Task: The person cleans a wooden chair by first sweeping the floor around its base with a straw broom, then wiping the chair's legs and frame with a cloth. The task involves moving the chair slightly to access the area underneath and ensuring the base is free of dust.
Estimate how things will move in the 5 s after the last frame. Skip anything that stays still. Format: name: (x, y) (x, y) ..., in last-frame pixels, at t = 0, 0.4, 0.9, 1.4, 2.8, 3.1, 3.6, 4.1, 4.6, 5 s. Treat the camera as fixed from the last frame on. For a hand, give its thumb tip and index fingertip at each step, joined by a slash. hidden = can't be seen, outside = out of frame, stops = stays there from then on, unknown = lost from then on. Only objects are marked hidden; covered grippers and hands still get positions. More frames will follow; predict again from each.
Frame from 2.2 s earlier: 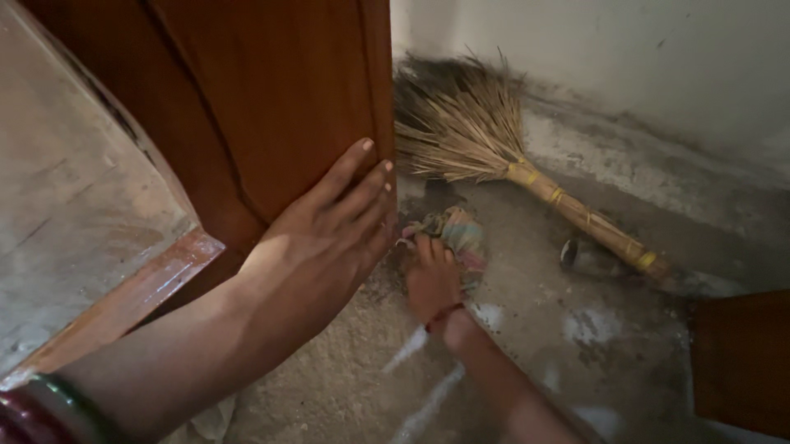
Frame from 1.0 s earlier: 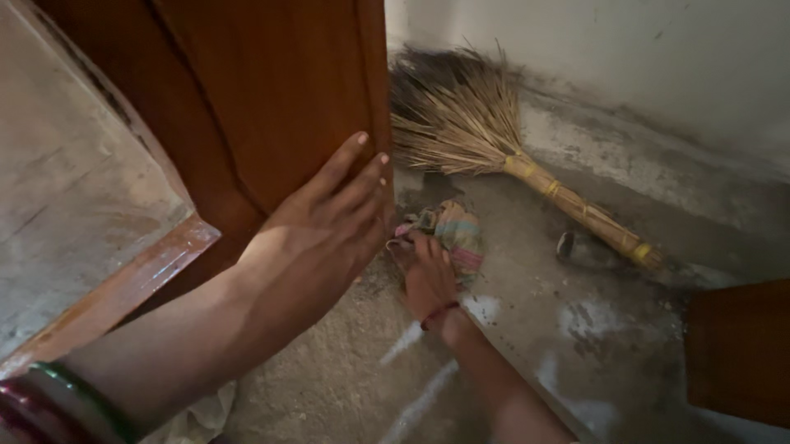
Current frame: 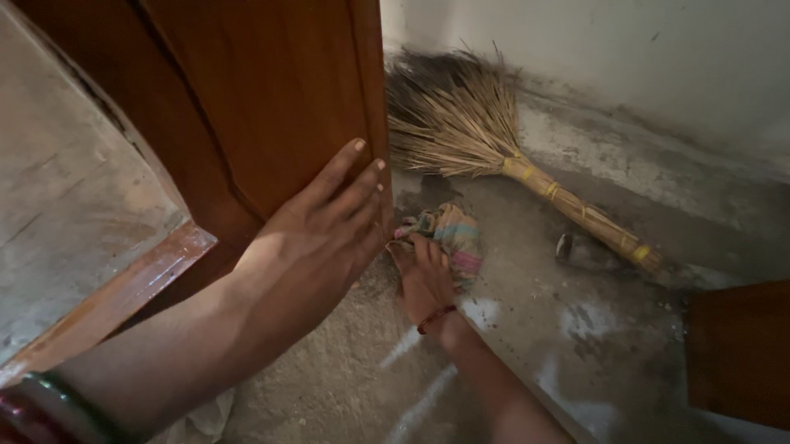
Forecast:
left hand: (345, 262)/(398, 200) (349, 261)/(393, 202) (347, 263)/(391, 202) (358, 268)/(390, 202) (347, 274)/(387, 215) (350, 280)/(387, 221) (350, 282)/(386, 222) (353, 284)/(389, 224) (355, 284)/(380, 232) (354, 284)/(374, 242)
right hand: (407, 282)/(391, 242) (407, 281)/(393, 242) (409, 278)/(388, 245) (408, 285)/(380, 260) (403, 294)/(378, 263) (402, 301)/(378, 267) (401, 300)/(380, 265) (394, 286)/(387, 255) (386, 285)/(388, 256) (381, 290)/(379, 262)

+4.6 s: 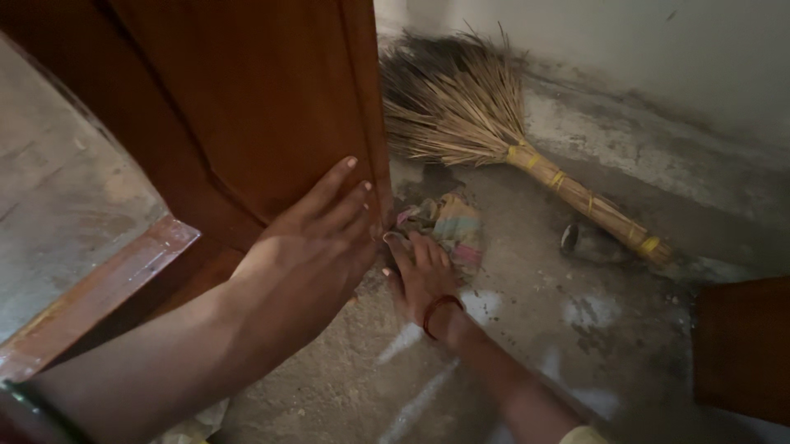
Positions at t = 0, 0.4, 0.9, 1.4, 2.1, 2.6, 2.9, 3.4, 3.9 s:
left hand: (351, 277)/(378, 223) (350, 277)/(371, 234) (353, 283)/(379, 242) (351, 279)/(372, 239) (356, 298)/(378, 239) (360, 299)/(389, 240) (356, 296)/(374, 241) (358, 296)/(396, 243) (352, 305)/(384, 241)
right hand: (389, 276)/(390, 246) (383, 281)/(381, 252) (385, 280)/(388, 244) (388, 277)/(392, 233) (400, 244)/(396, 228) (402, 243)/(396, 238) (405, 229)/(401, 224) (397, 242)/(395, 242) (383, 246)/(392, 237)

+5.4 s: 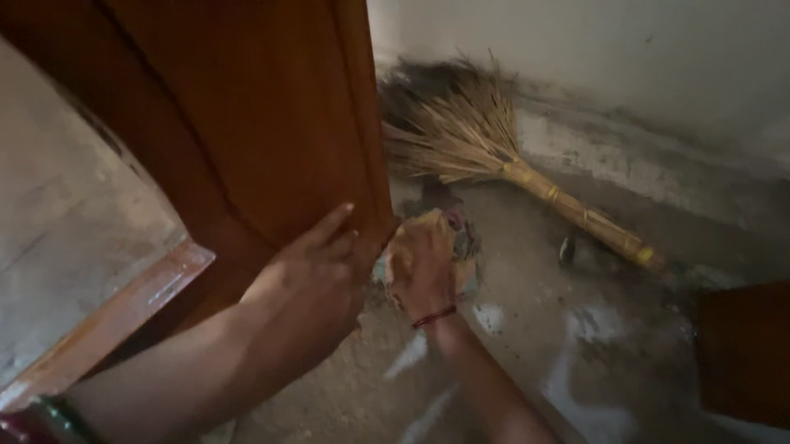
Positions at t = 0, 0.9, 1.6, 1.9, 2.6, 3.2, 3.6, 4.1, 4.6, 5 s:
multicolored striped cloth: (434, 244) (433, 254) (432, 260) (417, 250) (393, 224) (417, 247) (420, 260) (419, 251) (406, 212) (427, 252)
left hand: (354, 336)/(350, 287) (336, 315)/(336, 298) (332, 314)/(321, 311) (334, 317)/(328, 304) (346, 313)/(337, 308) (345, 322)/(330, 308) (332, 308)/(316, 314) (315, 323)/(303, 334) (347, 284)/(355, 258) (343, 280)/(337, 268)
right hand: (405, 252)/(408, 237) (392, 249)/(387, 234) (388, 264)/(382, 255) (386, 238)/(379, 225) (386, 208)/(387, 185) (377, 225)/(376, 212) (386, 238)/(386, 232) (394, 225)/(391, 219) (392, 172)/(394, 148) (391, 231)/(381, 227)

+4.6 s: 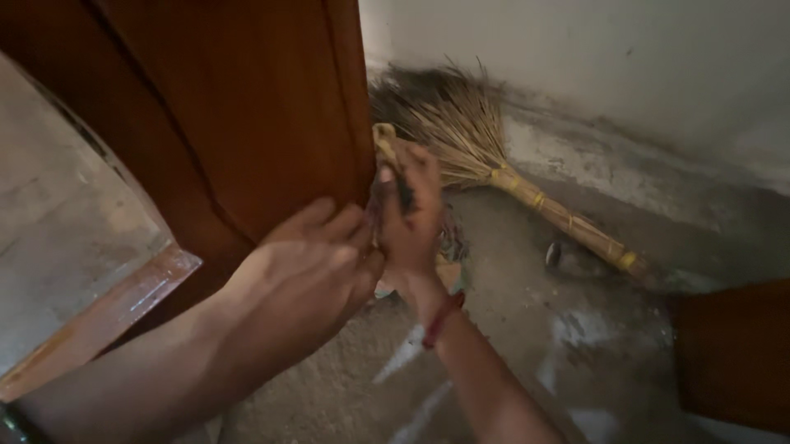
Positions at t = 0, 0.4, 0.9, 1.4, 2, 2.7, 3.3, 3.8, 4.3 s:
multicolored striped cloth: (401, 216) (423, 259) (418, 262) (426, 263) (421, 267) (415, 267) (425, 263) (418, 274) (425, 265)
left hand: (344, 285)/(352, 260) (340, 281)/(334, 271) (331, 294)/(321, 288) (334, 286)/(331, 275) (328, 298)/(333, 276) (322, 306)/(337, 284) (342, 282)/(355, 263) (328, 295)/(331, 288) (329, 300)/(349, 295)
right hand: (388, 177)/(389, 155) (387, 238)/(377, 235) (351, 316)/(343, 292) (379, 243)/(390, 238) (333, 323)/(322, 304) (328, 322)/(319, 300) (381, 249)/(384, 239) (371, 296)/(366, 274) (366, 286)/(372, 267)

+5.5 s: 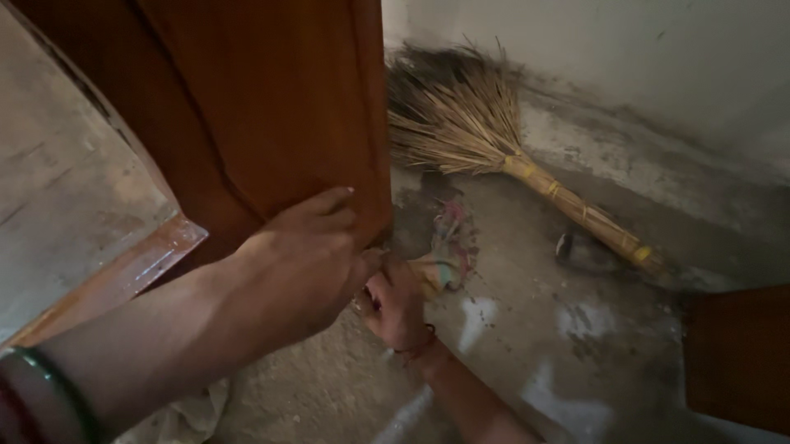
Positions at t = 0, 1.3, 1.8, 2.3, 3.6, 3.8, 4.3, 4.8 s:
multicolored striped cloth: (432, 264) (417, 274) (426, 266) (398, 281) (336, 282) (367, 284) (333, 289) (317, 302)
left hand: (351, 284)/(349, 273) (349, 226)/(360, 176) (359, 218)/(364, 186) (355, 217)/(357, 185) (386, 215)/(386, 197) (388, 201)/(378, 192) (384, 194)/(375, 191) (381, 195)/(372, 196)
right hand: (360, 290)/(362, 273) (365, 318)/(342, 303) (376, 271)/(377, 257) (343, 318)/(320, 306) (297, 288)/(289, 290) (317, 308)/(309, 296) (298, 299)/(291, 294) (300, 290)/(297, 275)

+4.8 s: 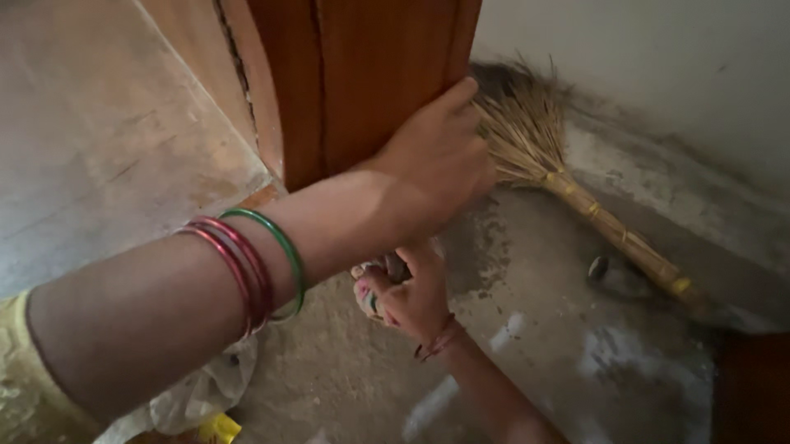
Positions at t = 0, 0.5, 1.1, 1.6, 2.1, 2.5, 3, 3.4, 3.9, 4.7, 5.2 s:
multicolored striped cloth: (385, 281) (394, 282) (413, 272) (433, 267) (437, 266) (442, 268) (511, 257) (445, 278) (465, 237) (487, 254) (509, 276)
left hand: (463, 181)/(453, 183) (470, 186)/(457, 183) (467, 190)/(467, 191) (474, 192)/(467, 199) (462, 202)/(469, 198) (472, 208)/(471, 203) (434, 202)/(457, 149) (446, 205)/(445, 169) (454, 192)/(446, 165) (468, 210)/(457, 189) (460, 267)/(464, 248)
right hand: (369, 269)/(370, 253) (360, 271)/(370, 260) (431, 236)/(437, 238) (423, 248)/(421, 250) (381, 295)/(383, 285) (434, 248)/(436, 253) (539, 216)/(549, 217) (436, 311)/(439, 280) (469, 243)/(480, 209) (526, 247)/(521, 246) (553, 269)/(546, 256)

